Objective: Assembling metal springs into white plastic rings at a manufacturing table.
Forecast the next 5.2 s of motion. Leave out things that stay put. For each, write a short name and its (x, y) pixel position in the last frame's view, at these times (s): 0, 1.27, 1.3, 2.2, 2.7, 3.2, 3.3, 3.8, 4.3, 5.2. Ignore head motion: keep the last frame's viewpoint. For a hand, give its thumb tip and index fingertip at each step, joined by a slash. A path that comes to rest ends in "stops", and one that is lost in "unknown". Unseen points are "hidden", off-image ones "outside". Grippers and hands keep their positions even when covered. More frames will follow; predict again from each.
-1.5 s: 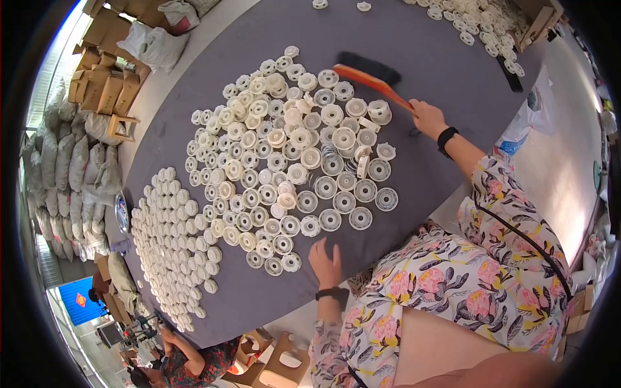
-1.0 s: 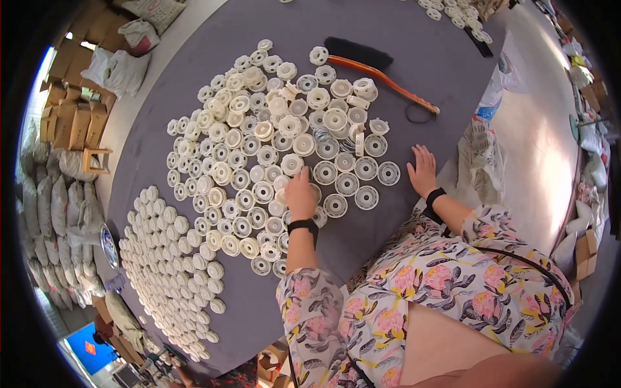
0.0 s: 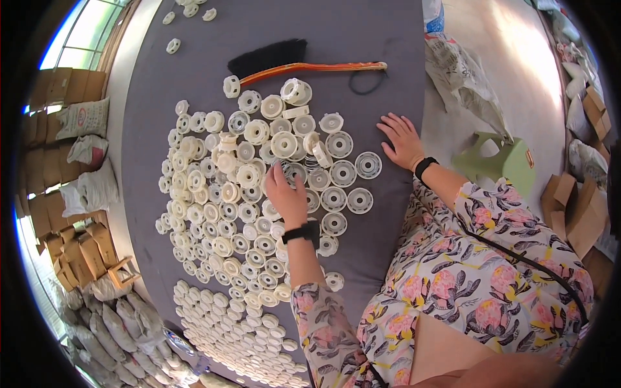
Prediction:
small bunch of metal springs: (289, 172) (335, 258) (334, 262) (335, 291) (337, 286) (342, 294) (341, 291) (329, 265) (333, 257) (339, 244)
white plastic ring: (300, 299) (300, 299) (300, 299) (300, 299) (300, 299) (300, 299) (300, 299) (299, 297) (307, 315) (308, 318)
left hand: (293, 175)/(284, 164) (337, 269)/(334, 262) (332, 271)/(335, 264) (332, 295)/(327, 290) (332, 295)/(334, 285) (322, 290)/(334, 288) (323, 285)/(338, 283) (306, 290)/(292, 292) (331, 291)/(314, 294) (348, 265)/(332, 263)
right hand: (387, 143)/(381, 124) (336, 268)/(328, 255) (335, 271)/(325, 257) (339, 295)/(327, 286) (342, 292)/(328, 288) (349, 300)/(334, 302) (345, 300)/(330, 301) (327, 275)/(321, 262) (326, 288)/(316, 279) (339, 252)/(336, 238)

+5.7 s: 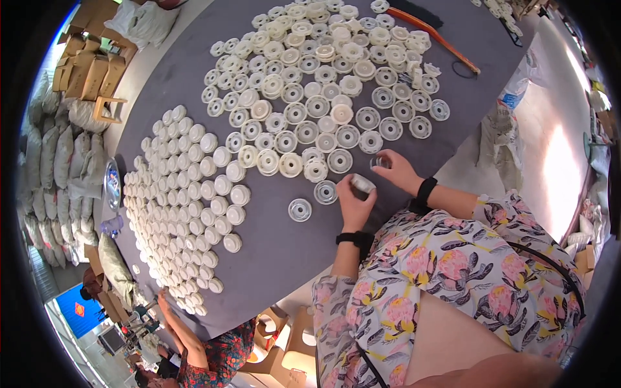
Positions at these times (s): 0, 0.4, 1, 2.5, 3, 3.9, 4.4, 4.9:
white plastic ring: (326, 192) (326, 192) (312, 193) (301, 188) stops
white plastic ring: (362, 184) (366, 183) (337, 190) (333, 190) (333, 190) (333, 190) (330, 192) (329, 193)
left hand: (371, 188)/(352, 174) (365, 204)/(352, 192) (344, 203)/(335, 185) (377, 204)/(369, 185) (371, 193)/(362, 181) (373, 199)/(360, 183) (345, 197)/(334, 186) (305, 146)/(291, 135)
right hand: (374, 169)/(378, 154) (367, 194)/(364, 175) (390, 174)/(388, 164) (381, 163)/(375, 158) (373, 182)/(367, 172) (374, 176)/(371, 156) (351, 174)/(346, 155) (417, 154)/(416, 155)

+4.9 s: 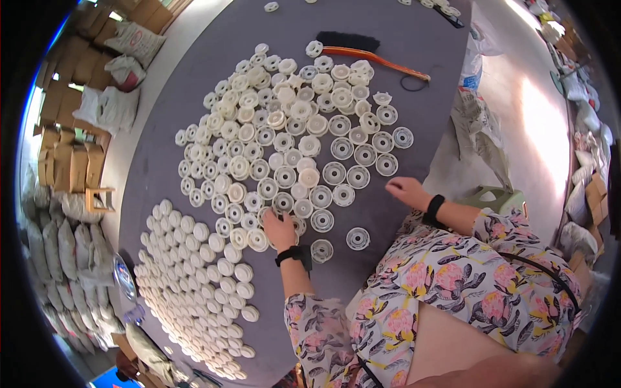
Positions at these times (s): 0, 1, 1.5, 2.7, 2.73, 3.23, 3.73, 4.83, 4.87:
left hand: (286, 213)/(271, 207) (266, 124)/(256, 126) (265, 140)/(260, 143) (319, 204)/(305, 193) (321, 204)/(308, 193) (293, 241)/(277, 235) (288, 253)/(277, 250) (423, 207)/(422, 197) (423, 211)/(422, 200)
right hand: (389, 188)/(390, 187) (405, 162)/(406, 187) (405, 162)/(407, 184) unknown

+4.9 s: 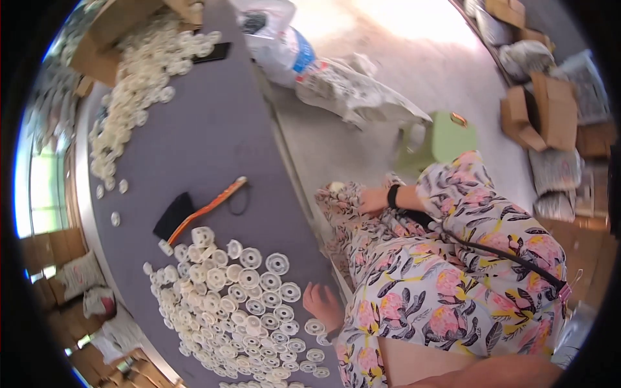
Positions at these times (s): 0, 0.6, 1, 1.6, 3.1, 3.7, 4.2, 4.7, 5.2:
left hand: (326, 292)/(318, 288) (333, 278)/(317, 269) (333, 283)/(317, 276) (322, 229)/(314, 221) (358, 153)/(345, 146) (398, 108)/(377, 106) (355, 169)/(339, 170) (279, 102)/(283, 107) (255, 49)/(255, 51)
right hand: (361, 219)/(370, 218) (406, 223)/(407, 223) (409, 213)/(409, 213) (407, 183)/(405, 186) (421, 132)/(424, 132) (393, 102)/(382, 100) (344, 131)/(339, 133) (293, 56)/(292, 63) (253, 35)/(253, 37)

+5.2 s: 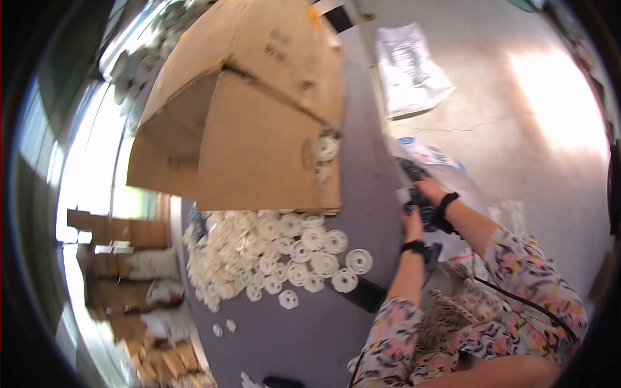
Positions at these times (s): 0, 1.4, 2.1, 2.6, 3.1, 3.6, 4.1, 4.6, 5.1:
large tangle of metal springs: hidden hidden hidden hidden (410, 203) (422, 205) (433, 206) (434, 206) (370, 317)
left hand: (407, 210)/(406, 209) (414, 222)/(416, 228) (405, 215)/(401, 219) (405, 196)/(403, 203) (416, 201)/(412, 198) (416, 213)/(409, 212) (426, 214)/(416, 207) (425, 217)/(413, 208) (363, 332)/(355, 325)
right hand: (408, 187)/(406, 183) (426, 160)/(428, 156) (406, 168)/(409, 163) (412, 182)/(418, 176) (418, 180)/(416, 184) (429, 187)/(426, 201) (451, 191)/(436, 196) (456, 196)/(441, 197) (368, 316)/(363, 312)

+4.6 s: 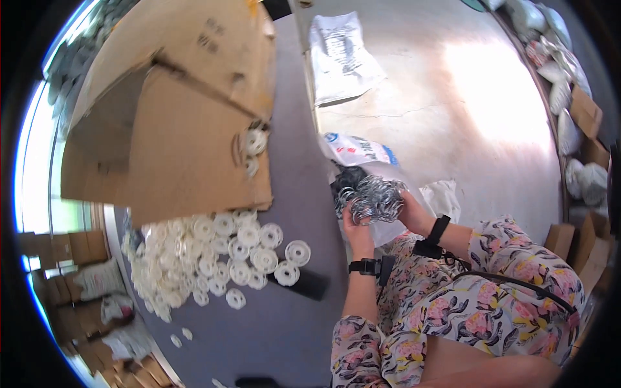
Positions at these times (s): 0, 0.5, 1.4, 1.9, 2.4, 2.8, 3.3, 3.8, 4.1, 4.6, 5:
large tangle of metal springs: (374, 200) (311, 331) outside (297, 381) stops
white and blue sack of springs: (364, 175) (364, 175) (364, 175) (364, 175) (363, 151) (358, 158) (348, 169) (358, 143) (346, 154) (345, 167) (384, 188)
left hand: (365, 211)/(351, 202) (315, 331)/(305, 325) outside/(293, 387) outside outside outside (275, 379)/(269, 383) (325, 280)/(322, 281) (348, 186)/(341, 191) (335, 206)/(335, 216) (393, 254)/(388, 262)
right hand: (398, 190)/(381, 191) (318, 315)/(311, 311) (282, 383)/(287, 374) (310, 311)/(310, 310) (362, 197)/(357, 176) (355, 189)/(357, 185) (364, 191)/(363, 182) (382, 138)/(392, 111) (375, 142)/(385, 138) (388, 173)/(394, 183) (435, 189)/(437, 198)

